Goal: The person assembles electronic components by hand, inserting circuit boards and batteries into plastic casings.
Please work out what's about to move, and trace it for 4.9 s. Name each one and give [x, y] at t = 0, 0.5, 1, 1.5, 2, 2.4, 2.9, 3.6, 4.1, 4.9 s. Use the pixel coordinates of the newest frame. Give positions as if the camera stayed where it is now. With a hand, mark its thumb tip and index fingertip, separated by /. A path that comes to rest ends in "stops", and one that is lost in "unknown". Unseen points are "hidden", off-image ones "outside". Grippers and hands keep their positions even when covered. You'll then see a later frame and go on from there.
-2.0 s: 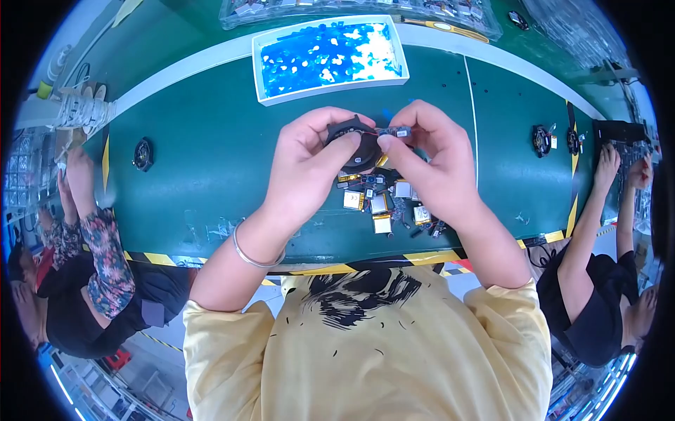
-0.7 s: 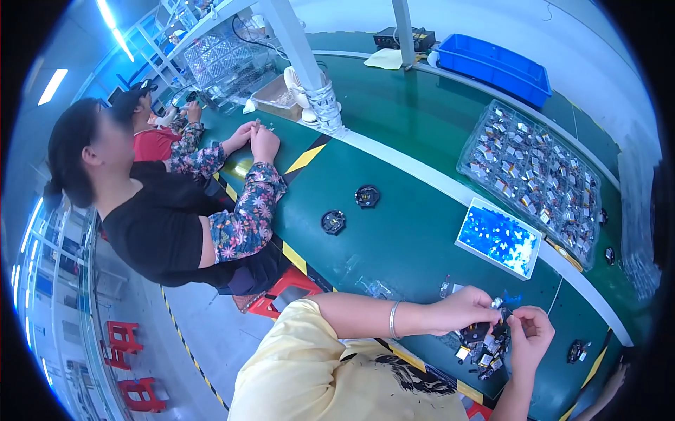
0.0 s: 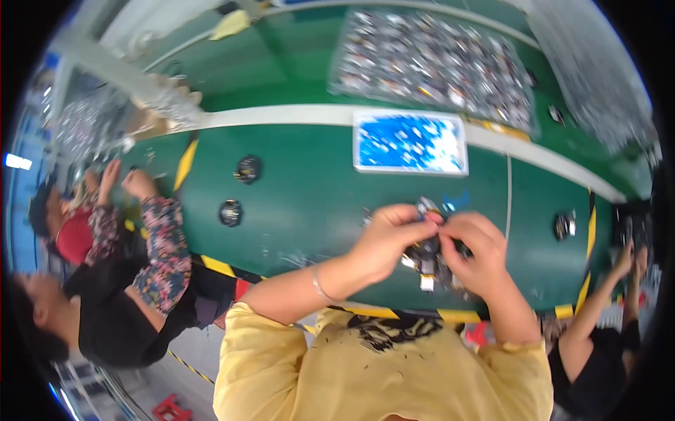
round black plastic casing: [424, 250] [414, 235] [422, 243] [429, 231] [429, 233] [429, 230] [424, 229] [532, 220] [557, 210] [557, 210]
circuit board with wired battery: [428, 210] [386, 200] [397, 205] [441, 208] [441, 211] [440, 208] [423, 195] [511, 199] [568, 203] [568, 203]
circuit board with wired battery: hidden hidden hidden hidden hidden hidden hidden [379, 227] [392, 228] [440, 243]
left hand: [432, 224]/[438, 218] [419, 208]/[418, 208] [432, 217]/[437, 213] [430, 228]/[441, 209] [432, 231]/[445, 210] [435, 234]/[445, 211] [425, 214]/[439, 206] [376, 198]/[386, 183] [382, 231]/[389, 224] [436, 239]/[442, 239]
right hand: [447, 236]/[448, 229] [483, 204]/[480, 197] [443, 234]/[446, 225] [447, 229]/[451, 220] [446, 231]/[449, 224] [443, 229]/[446, 225] [470, 214]/[465, 213] [546, 208]/[546, 200] [478, 213]/[480, 205] [444, 227]/[446, 221]

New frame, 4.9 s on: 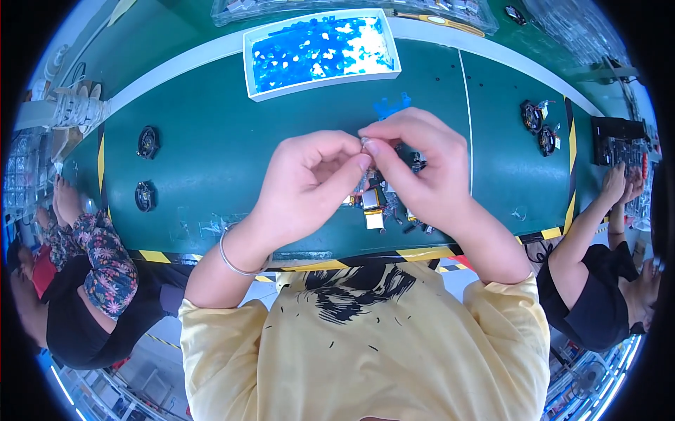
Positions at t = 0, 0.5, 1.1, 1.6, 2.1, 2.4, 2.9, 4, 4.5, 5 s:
round black plastic casing: [148, 142] [148, 142] [148, 142] [176, 130] [210, 119] [334, 87] [346, 114] [353, 125] [355, 152] [347, 143]
circuit board with wired battery: [366, 168] [360, 169] [337, 148] [382, 128] [376, 127] [396, 126] [392, 133] [387, 132] [394, 145] [383, 131]
left hand: [364, 163]/[372, 162] [362, 160]/[368, 163] [340, 132]/[353, 135] [171, 103]/[167, 93] [208, 107]/[200, 101] [322, 74]/[322, 48] [352, 112]/[359, 87] [367, 114]/[371, 112] [362, 146]/[365, 140] [346, 133]/[351, 126]
right hand: [371, 145]/[372, 135] [373, 151]/[375, 141] [406, 73]/[388, 49] [393, 133]/[393, 120] [381, 136]/[392, 130] [385, 130]/[402, 128] [378, 134]/[392, 129] [386, 132]/[394, 133] [389, 148]/[395, 142] [376, 159]/[379, 138]

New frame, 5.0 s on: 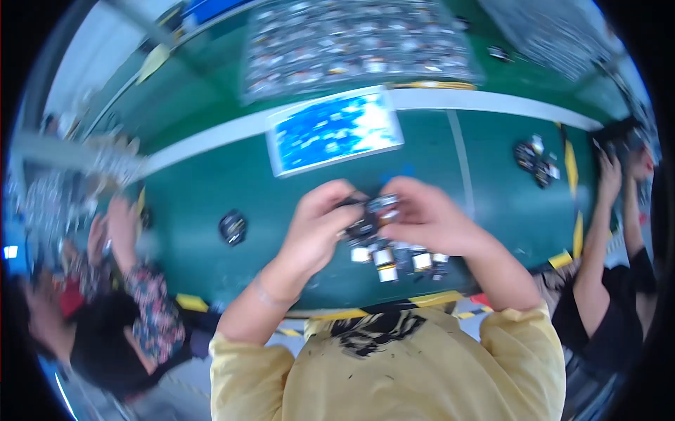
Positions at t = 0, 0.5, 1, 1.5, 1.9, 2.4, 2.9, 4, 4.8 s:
round black plastic casing: [359, 219] [354, 244] [360, 226] [345, 231] [342, 231] [357, 221] [348, 221] [370, 224] [361, 224]
circuit board with wired battery: [386, 206] [382, 213] [360, 191] [355, 205] [360, 205] [338, 195] [335, 197] [361, 194] [363, 193]
left hand: [357, 211]/[361, 204] [355, 224]/[361, 227] [360, 198]/[376, 203] [366, 210]/[372, 212] [369, 221]/[363, 227] [364, 211]/[367, 199] [358, 207]/[363, 198] [369, 219]/[378, 195] [368, 222]/[374, 196]
right hand: [383, 229]/[384, 210] [374, 230]/[378, 228] [391, 190]/[380, 191] [389, 217]/[382, 198] [388, 210]/[381, 198] [382, 216]/[382, 211] [403, 180]/[399, 174] [398, 204]/[401, 195] [381, 213]/[381, 207]

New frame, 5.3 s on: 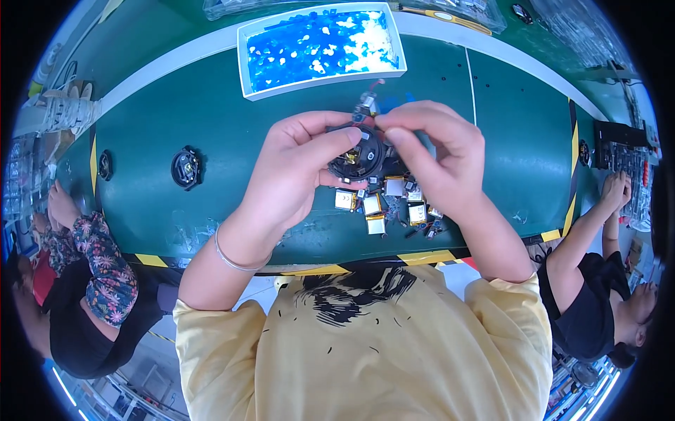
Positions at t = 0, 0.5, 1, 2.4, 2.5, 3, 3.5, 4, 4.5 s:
round black plastic casing: [354, 154] [379, 161] hidden [547, 157] stops
circuit board with wired battery: [365, 107] [388, 125] hidden [552, 134] stops
circuit board with wired battery: hidden hidden hidden [370, 131] [376, 139] [383, 145] [374, 150] [378, 147] [361, 136]
left hand: [352, 131]/[368, 121] [373, 151]/[382, 136] [378, 147]/[399, 140] [356, 116]/[360, 118] [362, 124]/[368, 127] [377, 143]/[381, 139] [373, 140]/[376, 138] [373, 144]/[378, 140] [351, 113]/[362, 113]
right hand: [391, 132]/[386, 121] [411, 137]/[407, 123] [494, 108]/[499, 93] [381, 167]/[384, 119] [380, 157]/[385, 116] [396, 125]/[392, 119] [392, 127]/[393, 118] [405, 96]/[407, 90] [368, 156]/[372, 116]

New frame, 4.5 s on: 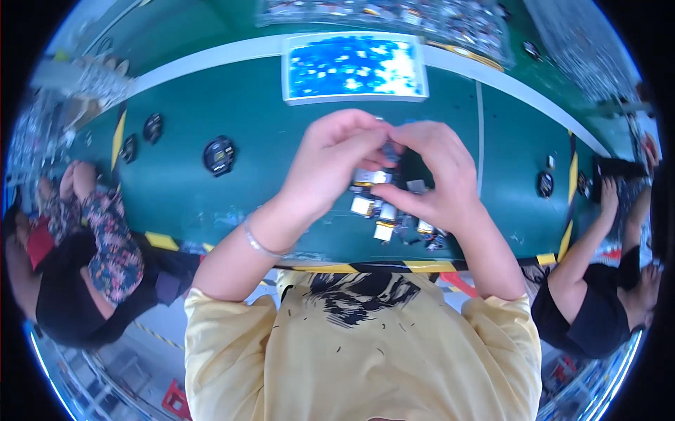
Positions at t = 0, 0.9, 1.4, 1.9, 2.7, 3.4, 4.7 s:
round black plastic casing: [219, 156] [307, 135] [391, 152] [390, 157] [391, 158] [378, 154] [379, 178]
circuit board with wired battery: [389, 151] [434, 160] [438, 162] [439, 174] [428, 167] [414, 168] [406, 148]
left hand: [384, 130]/[392, 132] [308, 135]/[309, 124] [390, 148]/[399, 133] [395, 156]/[406, 141] [398, 161]/[407, 145] [393, 150]/[394, 146] [405, 170]/[397, 171]
right hand: [392, 168]/[401, 135] [419, 163]/[421, 153] [423, 163]/[428, 155] [417, 165]/[421, 158] [417, 164]/[421, 157] [405, 164]/[408, 159] [428, 152]/[422, 139]

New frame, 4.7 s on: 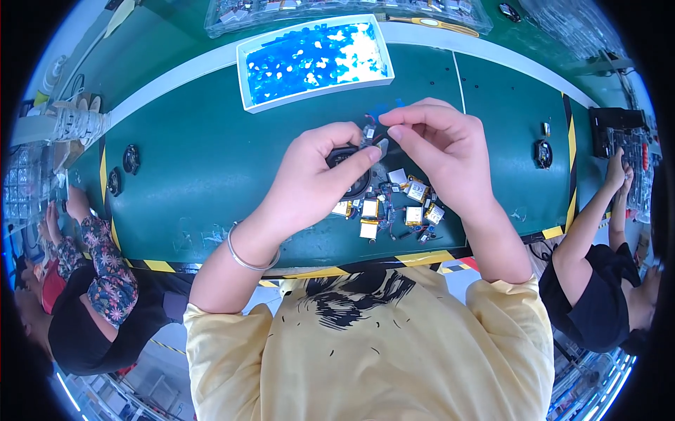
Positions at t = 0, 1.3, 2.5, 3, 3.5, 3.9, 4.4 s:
round black plastic casing: [347, 171] [337, 161] [361, 149] [362, 153] [347, 151] [349, 153] [410, 143]
circuit board with wired battery: [370, 134] [325, 118] [378, 114] [379, 115] [355, 107] [359, 112] [423, 109]
left hand: [374, 158]/[366, 161] [353, 129]/[355, 126] [361, 143]/[374, 119] [366, 151]/[377, 120] [344, 130]/[360, 120] [352, 133]/[363, 127] [159, 126]/[153, 107]
right hand: [396, 134]/[386, 121] [402, 124]/[399, 119] [384, 142]/[384, 132] [382, 141]/[382, 134] [402, 129]/[394, 122] [384, 127]/[379, 105] [514, 103]/[519, 85]

